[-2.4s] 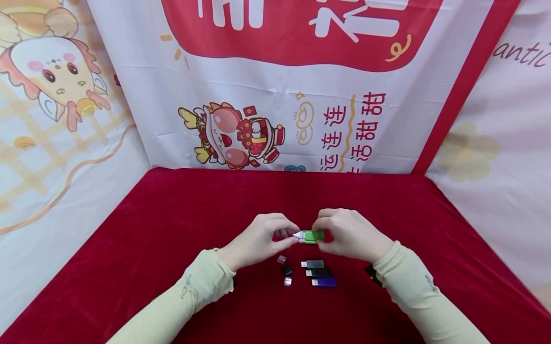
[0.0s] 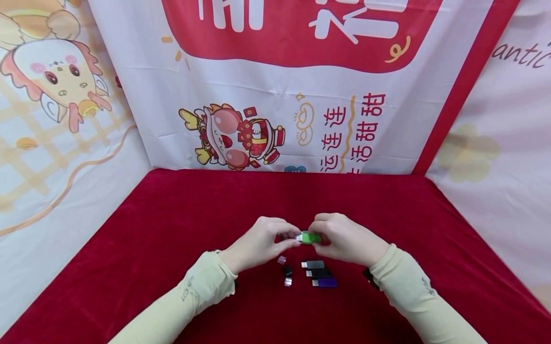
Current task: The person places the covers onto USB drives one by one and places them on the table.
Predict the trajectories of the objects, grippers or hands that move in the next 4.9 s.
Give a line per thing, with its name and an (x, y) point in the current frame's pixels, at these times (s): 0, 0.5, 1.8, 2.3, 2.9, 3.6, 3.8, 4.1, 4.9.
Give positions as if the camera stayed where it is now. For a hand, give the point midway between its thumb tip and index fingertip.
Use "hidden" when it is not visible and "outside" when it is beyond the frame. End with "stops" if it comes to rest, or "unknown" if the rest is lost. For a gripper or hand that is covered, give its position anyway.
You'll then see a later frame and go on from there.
left hand: (298, 242) (298, 240) (298, 242) (297, 241) (296, 242) (290, 243) (286, 243) (286, 243) (287, 249)

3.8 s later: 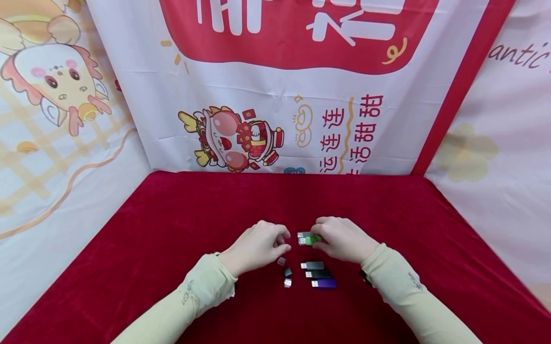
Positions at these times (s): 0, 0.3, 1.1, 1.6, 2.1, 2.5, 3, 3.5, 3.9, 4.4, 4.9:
dark gray USB drive: (313, 266) (313, 266) (313, 266) (313, 266) (313, 266) (312, 266) (311, 265) (310, 262) (312, 257) (314, 252) (314, 253)
left hand: (286, 244) (286, 244) (286, 250) (286, 250) (284, 249) (283, 249) (283, 250) (281, 250) (278, 248) (276, 254) (278, 260)
right hand: (308, 244) (308, 246) (306, 250) (307, 246) (309, 257) (309, 264) (311, 265) (308, 264) (310, 261) (312, 253) (312, 255)

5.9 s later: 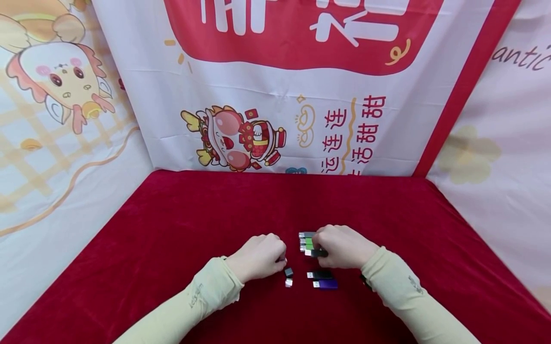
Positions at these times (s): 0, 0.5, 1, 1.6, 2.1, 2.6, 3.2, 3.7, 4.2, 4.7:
clear USB cap: (284, 253) (284, 249) (284, 245) (287, 246) (289, 251) (291, 253) (293, 252) stops
left hand: (275, 262) (283, 254) (284, 247) (286, 251) (288, 255) stops

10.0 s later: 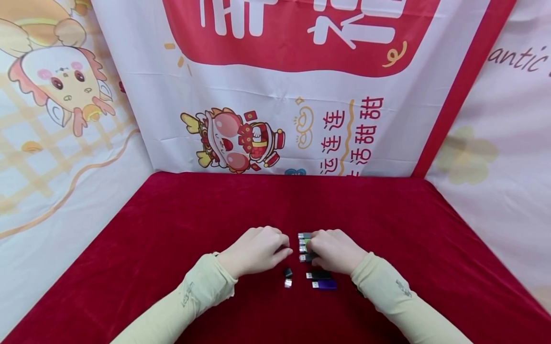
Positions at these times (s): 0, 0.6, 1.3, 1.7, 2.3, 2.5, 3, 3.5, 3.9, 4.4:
black USB drive: (319, 275) (319, 275) (319, 275) (317, 274) (316, 273) (316, 273) (316, 271) (316, 269) (317, 262) (318, 259)
left hand: (286, 252) (285, 252) (284, 254) (283, 255) (283, 255) (283, 255) (283, 256) (282, 258) (281, 262) (282, 270)
right hand: (307, 259) (311, 254) (316, 272) (317, 272) (317, 271) (316, 271) (316, 271) (316, 271) (314, 266) (313, 263)

